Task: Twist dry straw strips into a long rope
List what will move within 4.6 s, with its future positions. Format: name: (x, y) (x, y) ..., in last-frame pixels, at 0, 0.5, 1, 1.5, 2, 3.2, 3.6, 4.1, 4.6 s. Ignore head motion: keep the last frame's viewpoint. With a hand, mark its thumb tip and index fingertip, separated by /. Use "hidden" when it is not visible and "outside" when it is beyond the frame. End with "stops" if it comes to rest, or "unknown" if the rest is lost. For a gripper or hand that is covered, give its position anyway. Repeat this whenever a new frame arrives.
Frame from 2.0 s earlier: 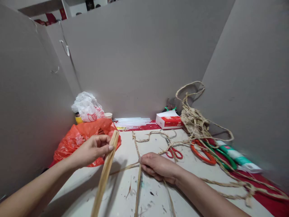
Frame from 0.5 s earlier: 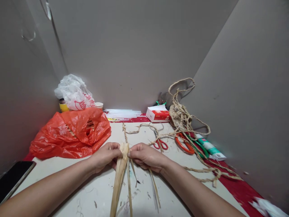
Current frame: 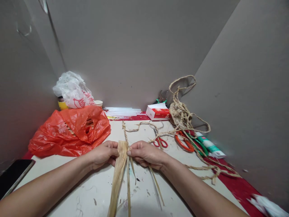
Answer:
wide flat straw strip: (118, 176) (125, 179) (119, 178) (120, 177) (119, 179) (119, 181) (120, 181) (85, 163) (43, 141)
left hand: (124, 156)/(128, 154) (128, 149)/(123, 144) (127, 156)/(123, 145) (127, 157)/(125, 145) (124, 157)/(126, 147) (128, 158)/(127, 145) (131, 158)/(126, 144) unknown
right hand: (127, 153)/(136, 156) (127, 154)/(135, 156) (126, 153)/(133, 156) (125, 154)/(133, 156) (127, 154)/(133, 156) (127, 155)/(132, 156) stops

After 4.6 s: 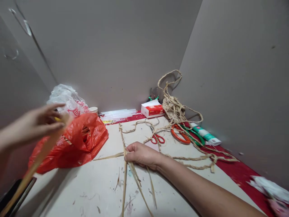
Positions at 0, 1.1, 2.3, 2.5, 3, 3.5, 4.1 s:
wide flat straw strip: (40, 158) (89, 155) stops
left hand: (74, 128)/(72, 111) (128, 147)/(126, 150) (124, 151)/(123, 152) (125, 152)/(124, 153) (126, 151)/(125, 153) (122, 151)/(123, 154) (124, 155)/(126, 154)
right hand: (126, 160)/(128, 160) (125, 155)/(127, 158) (124, 153)/(133, 163) (125, 154)/(134, 162) (127, 156)/(131, 163) (122, 152)/(127, 158) (122, 151)/(130, 159)

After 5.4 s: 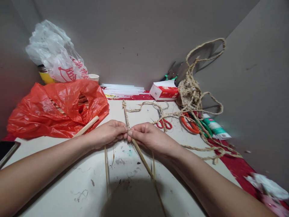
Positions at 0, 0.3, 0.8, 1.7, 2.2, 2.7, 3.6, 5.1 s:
left hand: (130, 130)/(128, 138) (130, 132)/(128, 139) (129, 134)/(127, 140) (132, 137)/(127, 139) (133, 132)/(127, 136) (130, 136)/(128, 142) (130, 138)/(131, 141) (130, 135)/(126, 142)
right hand: (127, 134)/(129, 141) (127, 135)/(129, 142) (131, 135)/(133, 142) (129, 160)/(138, 171) (126, 128)/(130, 140) (128, 134)/(135, 144) (128, 135)/(132, 139) (132, 139)/(135, 148)

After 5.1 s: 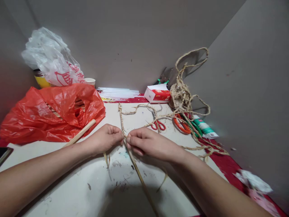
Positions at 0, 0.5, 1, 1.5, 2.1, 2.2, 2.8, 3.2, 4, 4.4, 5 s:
left hand: (125, 137)/(122, 144) (128, 138)/(123, 142) (129, 137)/(125, 141) (125, 141)/(118, 149) (128, 173)/(121, 180) (128, 155)/(120, 165) (123, 137)/(121, 146) (126, 140)/(123, 146) (126, 142)/(121, 145) (127, 140)/(123, 144) (126, 139)/(122, 146)
right hand: (128, 141)/(131, 150) (128, 180)/(137, 190) (123, 133)/(130, 145) (127, 139)/(129, 148) (124, 138)/(124, 145) (125, 138)/(125, 143) (123, 141)/(125, 148) (125, 143)/(125, 149) (127, 176)/(136, 186) (122, 137)/(127, 147) (124, 135)/(127, 143)

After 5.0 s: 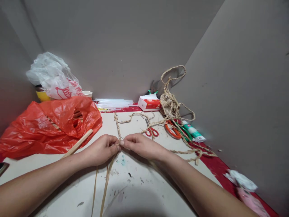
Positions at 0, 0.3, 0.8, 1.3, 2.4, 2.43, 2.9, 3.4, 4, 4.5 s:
wide flat straw strip: (75, 146) (75, 146) (75, 146) (75, 146) (75, 146) (75, 146) (75, 146) (53, 151) (181, 177) (119, 182)
braided straw rope with loose strands: (120, 136) (120, 135) (122, 139) (120, 141) (120, 141) (120, 141) (120, 150) (119, 146) (119, 143) (113, 127)
left hand: (123, 147)/(120, 154) (125, 146)/(122, 152) (122, 147)/(118, 156) (119, 177)/(121, 170) (125, 145)/(120, 151) (125, 145)/(120, 151) (123, 147)/(121, 149) (124, 149)/(122, 150) (123, 146)/(119, 155) (121, 142)/(120, 144)
right hand: (121, 143)/(124, 151) (119, 143)/(122, 149) (122, 147)/(127, 155) (120, 149)/(124, 154) (130, 147)/(131, 156) (130, 146)/(132, 155) (101, 127)/(97, 129) (84, 124)/(81, 126) (143, 108)/(136, 100) (117, 152)/(113, 132)

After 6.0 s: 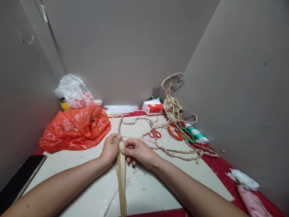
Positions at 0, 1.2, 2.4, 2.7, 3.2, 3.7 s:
wide flat straw strip: (122, 178) (139, 176) (142, 177) (141, 179) (127, 183) (126, 184)
right hand: (120, 152)/(124, 150) (126, 146)/(123, 139) (129, 153)/(133, 152) (126, 156)/(128, 156) (121, 154)/(124, 156) (122, 154)/(125, 158)

